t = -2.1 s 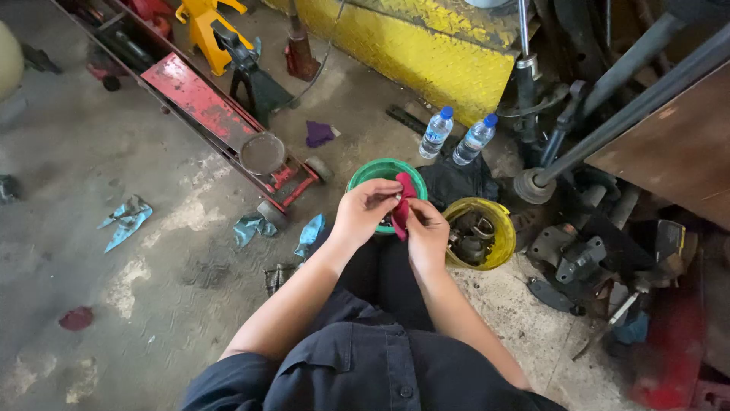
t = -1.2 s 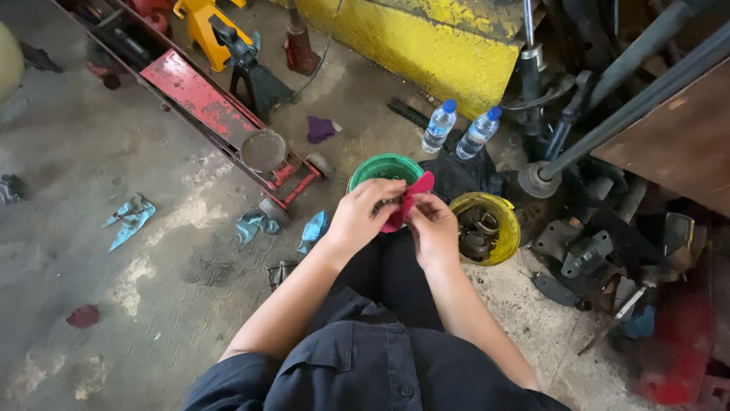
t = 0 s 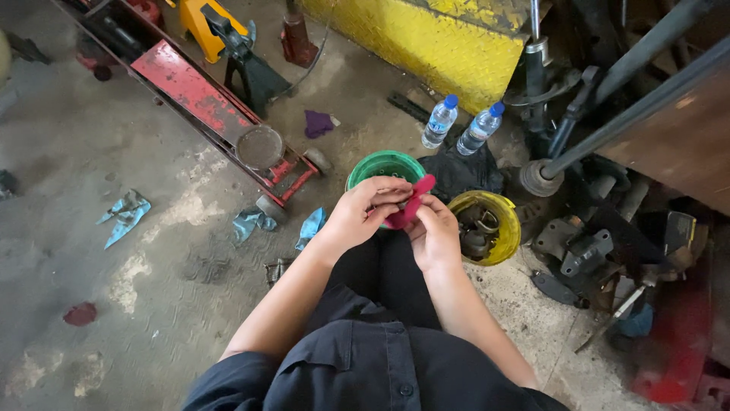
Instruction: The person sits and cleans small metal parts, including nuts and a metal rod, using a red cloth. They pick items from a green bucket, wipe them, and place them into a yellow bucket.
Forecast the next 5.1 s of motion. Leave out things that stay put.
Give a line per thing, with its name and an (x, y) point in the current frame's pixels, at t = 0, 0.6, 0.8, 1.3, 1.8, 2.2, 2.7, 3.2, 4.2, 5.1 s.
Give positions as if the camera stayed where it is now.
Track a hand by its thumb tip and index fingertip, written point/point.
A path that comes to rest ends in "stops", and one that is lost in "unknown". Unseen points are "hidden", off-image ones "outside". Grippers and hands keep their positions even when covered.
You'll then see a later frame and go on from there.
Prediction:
red cloth: (414, 200) (417, 197) (416, 198) (428, 192) (409, 196) (407, 209) (410, 219) (404, 232) stops
small metal nut: (405, 201) (402, 202) (404, 203) (405, 193) (401, 201) (398, 212) (391, 206) hidden hidden hidden
left hand: (390, 212)/(402, 184) (396, 206)/(399, 198) (396, 207)/(399, 198) (401, 201)/(402, 188) (394, 201)/(400, 190) (393, 214)/(402, 207) (384, 203)/(388, 200) (387, 202)/(380, 196) (376, 217)/(371, 203) (370, 198)/(371, 188)
right hand: (419, 206)/(420, 200) (418, 201)/(415, 189) (417, 200)/(413, 188) (419, 200)/(428, 184) (414, 207)/(414, 193) (410, 216)/(409, 205) (419, 214)/(420, 207) (417, 226)/(409, 217) stops

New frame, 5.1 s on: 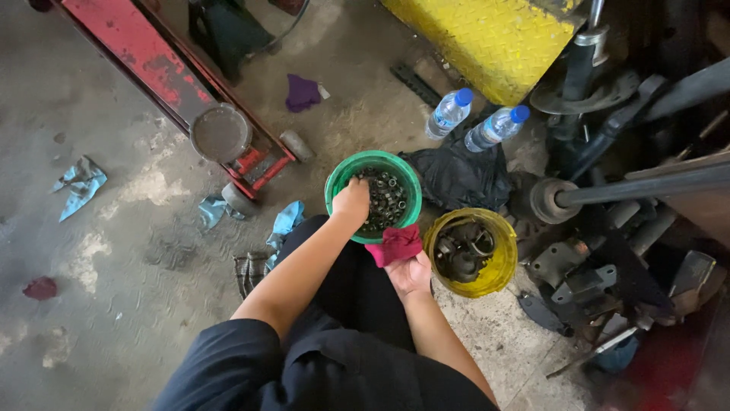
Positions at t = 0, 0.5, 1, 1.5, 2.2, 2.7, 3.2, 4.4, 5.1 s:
red cloth: (396, 244) (396, 243) (396, 236) (383, 252) (390, 276) (386, 279) (395, 290) (387, 261) (394, 245)
small metal nut: hidden hidden (382, 222) (376, 248) (387, 270) (386, 258) (390, 290) (387, 260) hidden
left hand: (362, 196)/(365, 183) (366, 193)/(368, 181) (380, 227)/(383, 217) (374, 252)/(371, 250) (369, 277)/(386, 273) (384, 267)/(380, 257) (374, 298)/(387, 290) (375, 261)/(390, 240) (376, 192)/(379, 183)
right hand: (416, 240)/(404, 225) (416, 237)/(402, 225) (414, 232)/(400, 220) (385, 254)/(388, 246) (404, 257)/(392, 239) (401, 263)/(401, 259) (408, 273)/(393, 252) (399, 251)/(395, 246) (412, 237)/(399, 225)

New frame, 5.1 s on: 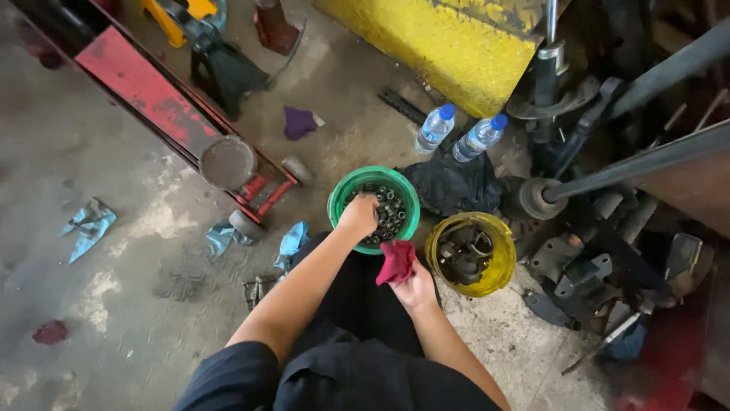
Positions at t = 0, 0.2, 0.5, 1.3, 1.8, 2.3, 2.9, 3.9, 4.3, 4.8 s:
red cloth: (396, 261) (390, 260) (393, 259) (392, 260) (393, 259) (391, 260) (396, 254) (387, 250) (382, 260) (392, 245)
small metal nut: hidden hidden hidden hidden hidden hidden (379, 232) (381, 251) (391, 262) (383, 238)
left hand: (374, 213)/(376, 204) (382, 204)/(380, 192) (376, 199)/(382, 186) (366, 204)/(372, 191) (371, 202)/(372, 195) (370, 200)/(376, 190) (375, 235)/(379, 228) (379, 256)/(380, 247) (379, 269)/(391, 261) (376, 235)/(382, 233)
right hand: (411, 253)/(398, 242) (405, 250)/(391, 241) (408, 250)/(393, 240) (407, 252)/(391, 241) (409, 251)/(392, 240) (406, 252)/(390, 242) (411, 247)/(398, 234) (389, 252)/(388, 247) (402, 251)/(396, 245) (403, 248)/(397, 245)

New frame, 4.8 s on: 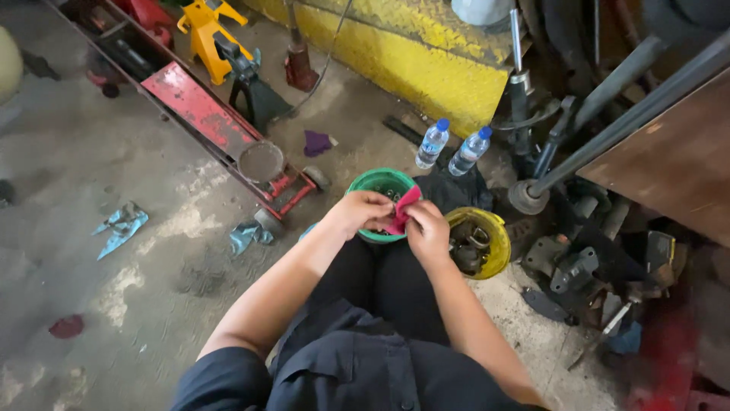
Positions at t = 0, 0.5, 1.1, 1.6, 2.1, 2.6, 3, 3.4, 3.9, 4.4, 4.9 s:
red cloth: (403, 211) (394, 239) (404, 230) (404, 228) (401, 231) (410, 215) (402, 213) (402, 218) (405, 220) (401, 221) (400, 212)
left hand: (389, 205)/(393, 208) (391, 220)/(407, 213) (389, 228)/(400, 209) (391, 227)/(402, 206) (396, 226)/(405, 205) (392, 219)/(394, 212) (394, 218)/(394, 223) (396, 224)/(397, 222) stops
right hand: (412, 215)/(407, 209) (413, 226)/(414, 226) (408, 236)/(405, 225) (409, 230)/(408, 225) (408, 226)/(403, 223) (403, 231)/(409, 218) (403, 230)/(409, 218) (415, 224)/(416, 212) (413, 224)/(415, 215) (410, 226)/(412, 216) (407, 228)/(408, 214)

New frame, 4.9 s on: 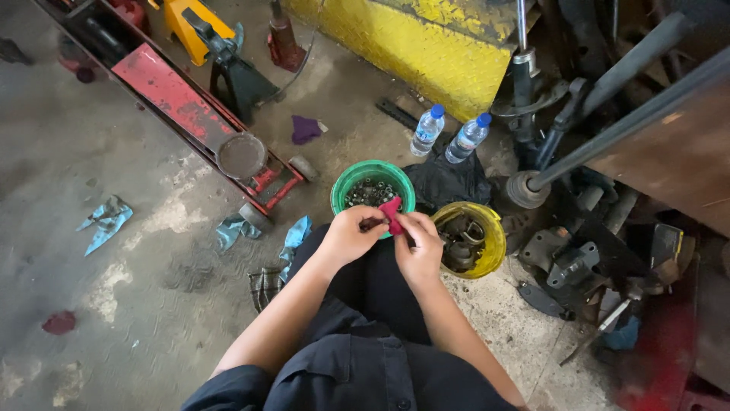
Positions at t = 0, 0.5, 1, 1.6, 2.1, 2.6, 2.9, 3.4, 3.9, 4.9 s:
red cloth: (391, 213) (397, 221) (391, 231) (385, 237) (383, 235) (386, 235) (391, 229) (379, 240) (384, 244) (387, 240)
small metal nut: (387, 221) (391, 225) (386, 234) (379, 240) (378, 238) (377, 233) (379, 219) (381, 228) (385, 229) (387, 231)
left hand: (385, 229)/(383, 222) (391, 233)/(387, 225) (388, 242)/(383, 235) (380, 248)/(374, 241) (379, 245)/(374, 241) (378, 240)/(376, 233) (375, 226)/(379, 215) (374, 232)/(380, 223) (372, 233)/(380, 227) (377, 235)/(385, 225)
right hand: (399, 230)/(399, 216) (407, 233)/(406, 223) (405, 243)/(397, 230) (399, 247)/(394, 236) (398, 247)/(391, 232) (397, 241)/(396, 228) (396, 233)/(398, 227) (391, 238)/(385, 223) (393, 238)/(396, 237) (396, 240)/(391, 230)

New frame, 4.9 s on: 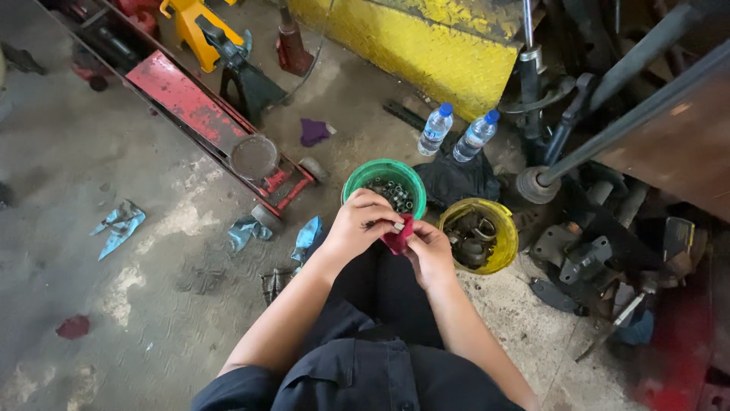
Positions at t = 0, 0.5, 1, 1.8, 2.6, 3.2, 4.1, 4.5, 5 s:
red cloth: (398, 235) (402, 243) (397, 246) (398, 251) (396, 249) (395, 252) (396, 251) (396, 247) (397, 233)
small metal nut: (399, 225) (401, 230) (396, 228) (384, 195) hidden hidden hidden hidden hidden
left hand: (390, 229)/(397, 218) (393, 234)/(400, 226) (390, 230)/(393, 222) (384, 198)/(384, 195) (385, 213)/(392, 207) (389, 213)/(389, 207) (387, 211)/(388, 209) (383, 202)/(383, 200) (375, 211)/(382, 203)
right hand: (407, 235)/(402, 225) (408, 238)/(406, 232) (410, 237)/(406, 231) (413, 244)/(395, 236) (412, 240)/(393, 235) (409, 241)/(391, 237) (410, 240)/(392, 236) (410, 236)/(390, 233) (417, 237)/(399, 221)

